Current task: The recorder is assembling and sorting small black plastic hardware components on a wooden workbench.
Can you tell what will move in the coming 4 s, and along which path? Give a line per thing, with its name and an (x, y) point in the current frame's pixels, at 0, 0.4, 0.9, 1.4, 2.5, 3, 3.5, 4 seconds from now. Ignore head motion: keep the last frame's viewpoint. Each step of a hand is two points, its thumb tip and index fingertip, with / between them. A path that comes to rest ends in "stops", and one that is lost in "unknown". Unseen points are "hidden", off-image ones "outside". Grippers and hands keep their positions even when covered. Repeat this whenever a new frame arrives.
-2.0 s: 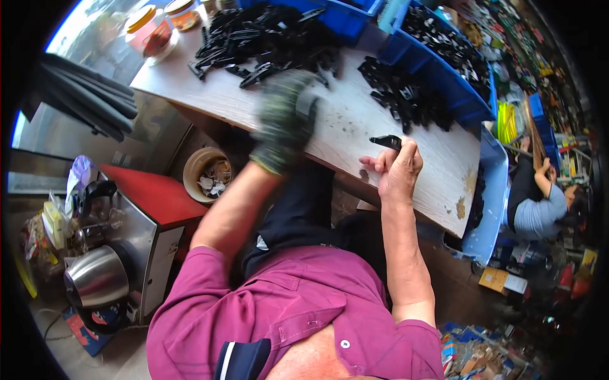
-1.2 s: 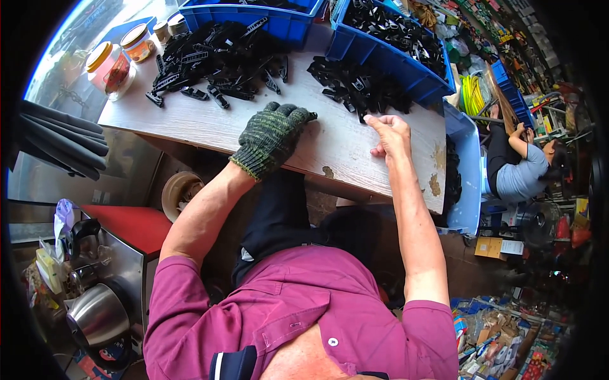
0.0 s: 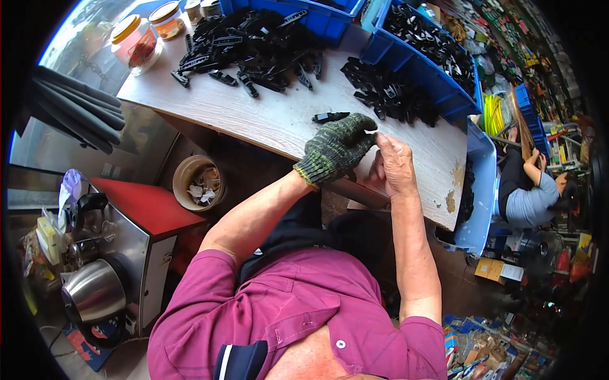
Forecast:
long black clip piece: (329, 118) (329, 118) (365, 139) (382, 148) hidden hidden hidden hidden
short black clip piece: hidden hidden hidden hidden (381, 118) (384, 137) (396, 141) (396, 139)
left hand: (371, 141)/(373, 128) (370, 138)/(366, 126) (350, 143)/(352, 133) (375, 146)/(375, 130) (378, 119)/(372, 114) (379, 148)/(386, 130) (240, 79)/(228, 69) (221, 98)/(218, 91)
right hand: (381, 135)/(372, 146) (379, 136)/(370, 140) (402, 133)/(391, 148) (397, 137)/(388, 150) (433, 138)/(423, 137) (384, 137)/(378, 141) (404, 136)/(388, 147) (406, 135)/(389, 147)

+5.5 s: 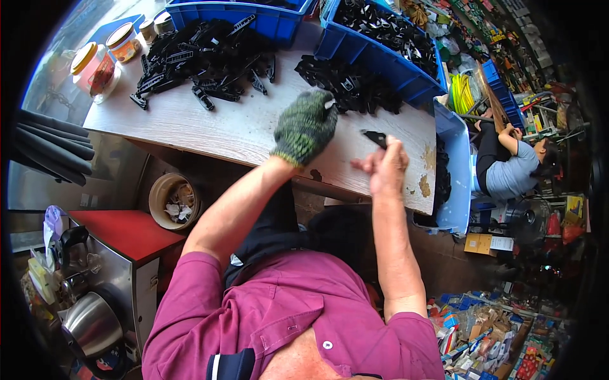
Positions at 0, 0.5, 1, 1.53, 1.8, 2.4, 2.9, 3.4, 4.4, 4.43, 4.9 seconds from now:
long black clip piece: (203, 98) (203, 98) (203, 98) (221, 109) (250, 118) (274, 116) (355, 152) hidden hidden hidden hidden
short black clip piece: hidden (352, 115) (358, 142) (360, 143) (358, 144) (359, 143) (365, 148) (367, 152) hidden hidden hidden
long black clip piece: hidden hidden hidden hidden hidden (247, 98) (247, 98) (247, 98) (292, 113) (295, 114) (301, 108)
left hand: (334, 109)/(331, 101) (341, 118)/(340, 112) (347, 147)/(351, 138) (216, 115)/(217, 97) (244, 123)/(249, 110) (267, 124)/(268, 112) (346, 153)/(345, 143) (358, 148)/(357, 138) (277, 123)/(293, 112) (279, 126)/(297, 114) (296, 123)/(304, 109)
right hand: (393, 135)/(385, 151) (427, 138)/(412, 143) (365, 134)/(354, 145) (372, 133)/(360, 149) (369, 135)/(360, 149) (374, 135)/(360, 148) (376, 142)/(365, 151) (375, 144)/(369, 158) (372, 113)/(376, 116) (367, 111)/(372, 113) (357, 106)/(360, 108)

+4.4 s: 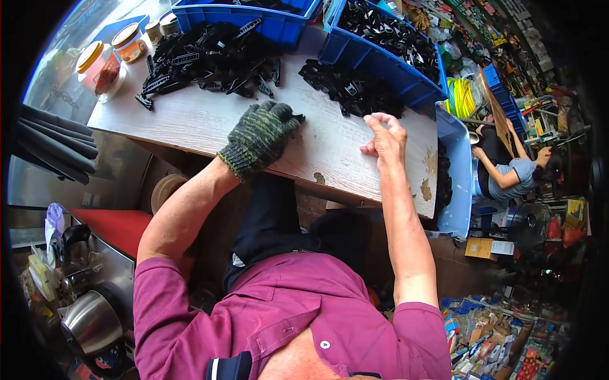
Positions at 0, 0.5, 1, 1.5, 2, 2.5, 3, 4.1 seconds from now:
long black clip piece: (298, 118) (304, 111) (290, 115) (290, 115) (322, 125) (350, 148) (357, 145) (431, 153)
short black clip piece: hidden (358, 114) (350, 137) (354, 136) (357, 136) (358, 140) hidden hidden
left hand: (282, 129)/(299, 118) (299, 127)/(307, 113) (344, 140)/(346, 125) (335, 126)/(335, 122) (309, 133)/(308, 124) (336, 148)/(337, 136) (348, 139)/(348, 128) (357, 128)/(355, 125)
right hand: (369, 115)/(374, 117) (359, 110)/(362, 111) (354, 131)/(348, 136) (348, 131)/(343, 137) (368, 129)/(359, 144) (369, 134)/(359, 147) (371, 135)/(366, 152) (368, 127)/(364, 126)

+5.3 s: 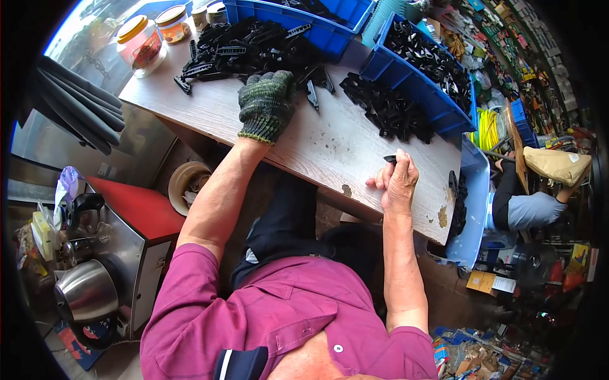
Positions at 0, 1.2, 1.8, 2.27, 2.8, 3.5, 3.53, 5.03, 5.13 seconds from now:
short black clip piece: (390, 159) (393, 162) (397, 164) (424, 170) (447, 176) hidden hidden hidden hidden
long black clip piece: hidden (386, 168) (391, 166) (417, 169) (439, 172) hidden hidden hidden hidden
long black clip piece: hidden (326, 103) (326, 103) (326, 103) (337, 107) hidden hidden (359, 135) (357, 134)
left hand: (288, 84)/(284, 78) (375, 168)/(377, 155) (384, 161)/(384, 150) (394, 162)/(393, 149) (326, 113)/(332, 101) (341, 141)/(359, 133) (341, 141)/(359, 132) (357, 140)/(356, 128) (348, 137)/(348, 130)
right hand: (402, 149)/(393, 163) (406, 153)/(395, 165) (407, 157)/(397, 168) (407, 158)/(402, 173) (457, 173)/(446, 180) (428, 137)/(429, 142) (427, 136)/(428, 140) (405, 159)/(396, 170) (407, 158)/(397, 171)

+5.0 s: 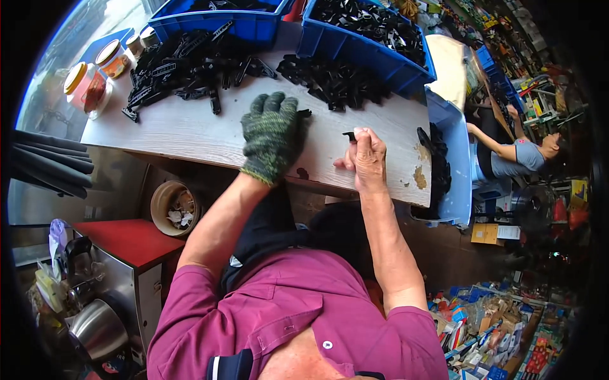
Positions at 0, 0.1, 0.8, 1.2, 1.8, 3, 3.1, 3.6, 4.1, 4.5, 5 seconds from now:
long black clip piece: (304, 114) (303, 114) (350, 139) (354, 138) (359, 135) (362, 137) (363, 137) hidden hidden hidden hidden
short black clip piece: (349, 136) (352, 135) (358, 137) (362, 136) (367, 134) (371, 137) (373, 136) hidden hidden hidden hidden
left hand: (304, 120)/(300, 108) (295, 119)/(293, 113) (340, 142)/(339, 131) (361, 140)/(356, 124) (348, 142)/(348, 131) (350, 145)/(349, 130) (349, 144)/(347, 128) (351, 151)/(354, 139) stops
right hand: (360, 126)/(353, 141) (362, 125)/(355, 141) (369, 130)/(360, 141) (374, 134)/(368, 145) (363, 135)/(357, 138) (366, 138)/(361, 141) (372, 137)/(368, 143) (434, 124)/(430, 131) (388, 93)/(390, 97) stops

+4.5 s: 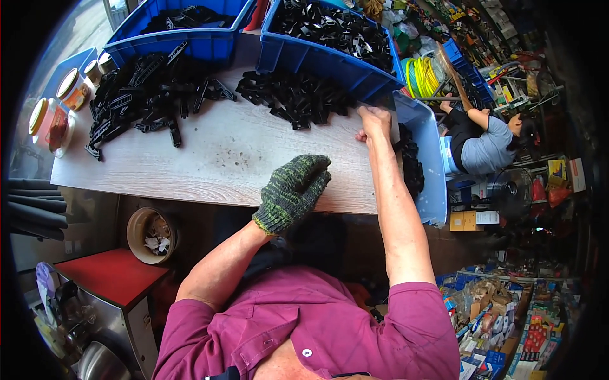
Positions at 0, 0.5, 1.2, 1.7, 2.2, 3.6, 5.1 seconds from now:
long black clip piece: (175, 134) (175, 134) (175, 134) (175, 134) (207, 144) (318, 158) (328, 161)
left hand: (323, 176)/(326, 162) (323, 175)/(326, 161) (315, 149)/(317, 135) (316, 146)/(314, 141) (200, 143)/(206, 123) (307, 161)/(307, 148) (317, 163)/(314, 146)
right hand: (358, 106)/(359, 109) (356, 102)/(356, 107) (327, 147)/(321, 155) (330, 143)/(323, 149) (341, 139)/(335, 154) (332, 145)/(326, 160) (342, 144)/(336, 160)

